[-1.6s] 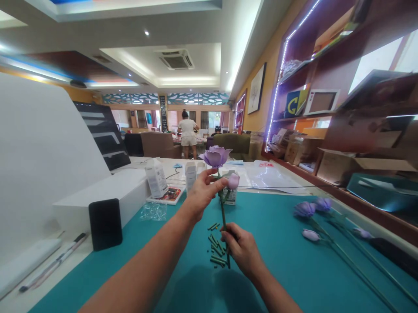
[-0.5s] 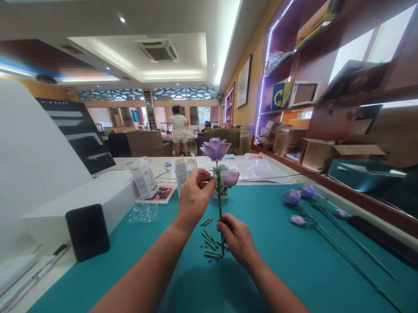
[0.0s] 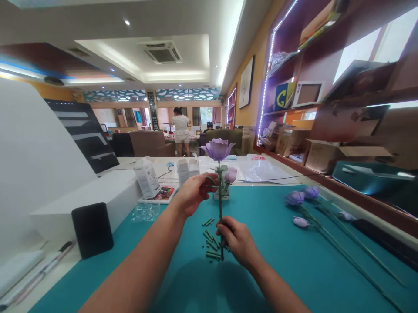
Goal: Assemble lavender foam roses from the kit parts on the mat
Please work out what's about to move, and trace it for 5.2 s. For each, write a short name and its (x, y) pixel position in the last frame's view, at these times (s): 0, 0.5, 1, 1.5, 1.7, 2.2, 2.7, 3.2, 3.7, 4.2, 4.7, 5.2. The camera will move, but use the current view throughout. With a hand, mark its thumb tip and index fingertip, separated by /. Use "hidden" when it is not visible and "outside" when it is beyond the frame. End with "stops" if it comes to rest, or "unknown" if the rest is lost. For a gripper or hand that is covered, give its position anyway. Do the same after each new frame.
left hand: (211, 174)/(217, 177) (214, 177)/(213, 183) (215, 179)/(210, 183) (212, 179)/(210, 184) (210, 180)/(207, 186) (192, 173)/(200, 184) (224, 194)/(227, 174) (221, 191)/(224, 179) (223, 195)/(217, 186) (218, 193)/(214, 190) (218, 196)/(215, 191) (215, 195)/(215, 188)

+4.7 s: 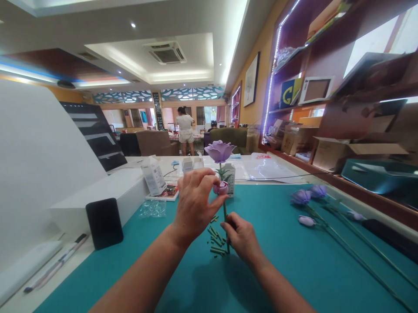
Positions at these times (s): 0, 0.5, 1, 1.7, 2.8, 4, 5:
left hand: (222, 192)/(219, 187) (219, 191)/(219, 184) (220, 193)/(217, 185) (215, 185)/(225, 183) (213, 188)/(217, 189) unknown

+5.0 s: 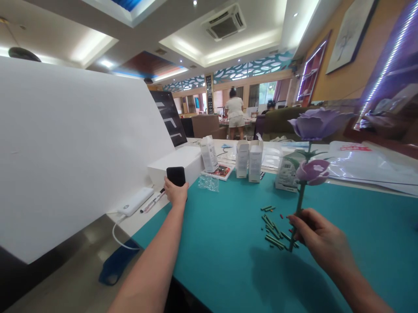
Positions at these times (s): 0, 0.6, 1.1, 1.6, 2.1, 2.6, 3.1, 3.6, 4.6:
left hand: (186, 182)/(165, 176) (187, 181)/(165, 176) (164, 179)/(172, 182) (167, 180)/(173, 183) (178, 192)/(177, 186) (172, 180)/(177, 185) (167, 181)/(176, 183) (177, 187)/(178, 187) (175, 184)/(176, 185)

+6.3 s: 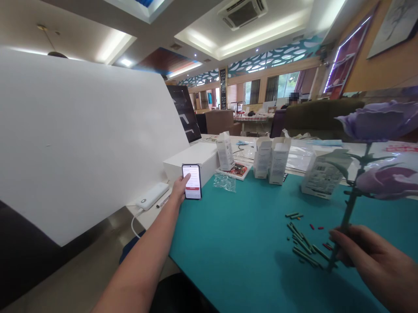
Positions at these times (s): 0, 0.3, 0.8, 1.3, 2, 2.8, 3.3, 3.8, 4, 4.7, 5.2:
lavender rose with a pink side bud: (357, 187) (357, 187) (357, 187) (355, 187) (355, 186) (355, 186) (355, 186) (354, 186) (348, 187) (306, 186) (317, 184)
left hand: (190, 174)/(191, 173) (192, 177)/(192, 177) (197, 181)/(190, 177) (190, 179)/(189, 177) (194, 183)/(188, 179) (183, 179)/(189, 180) (182, 179)/(189, 180) (173, 177)/(177, 177) (194, 173)/(198, 179) (334, 203)/(332, 203) (359, 199)/(364, 200)

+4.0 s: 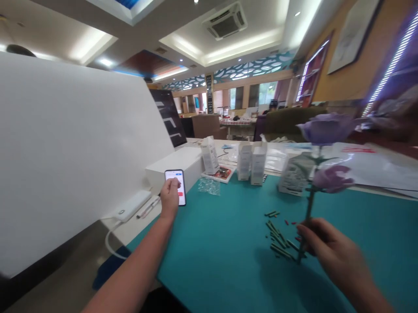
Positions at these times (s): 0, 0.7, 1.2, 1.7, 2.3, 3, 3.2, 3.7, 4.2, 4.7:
lavender rose with a pink side bud: (313, 185) (279, 187) (287, 183) (372, 196) outside outside outside outside stops
left hand: (177, 179)/(181, 186) (298, 201)/(297, 201) (314, 197)/(319, 197) (307, 206)/(302, 206) (261, 200)/(256, 202) (249, 199)/(253, 201) (251, 200)/(253, 201) (255, 202)/(254, 203) (266, 195)/(261, 200) (269, 182)/(268, 188)
right hand: (297, 227)/(301, 234) (286, 227)/(294, 236) (305, 232)/(309, 240) outside outside unknown

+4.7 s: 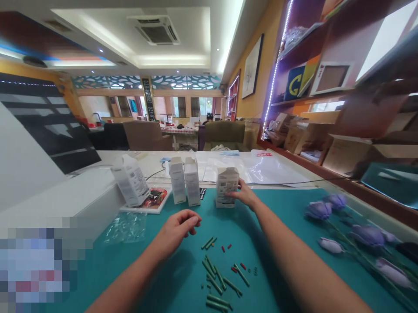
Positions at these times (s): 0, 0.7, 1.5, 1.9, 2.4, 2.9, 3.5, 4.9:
wide white open carton with dark print: (227, 188) (240, 197) (235, 191) (217, 184) stops
white open carton with raised flaps: (192, 183) (193, 181) (200, 181) (199, 183) (194, 184) stops
left hand: (200, 218)/(200, 222) (184, 185)/(187, 178) (199, 188)/(199, 188) (201, 180)/(200, 178) (172, 173)/(168, 164) (169, 178)/(169, 180) (132, 167)/(120, 159) (203, 305)/(202, 248)
right hand: (227, 193)/(230, 180) (240, 204)/(245, 195) (235, 198)/(241, 189) (215, 192)/(221, 185) (237, 205)/(242, 196) (264, 226)/(266, 221) (269, 229)/(269, 224) (250, 263)/(242, 246)

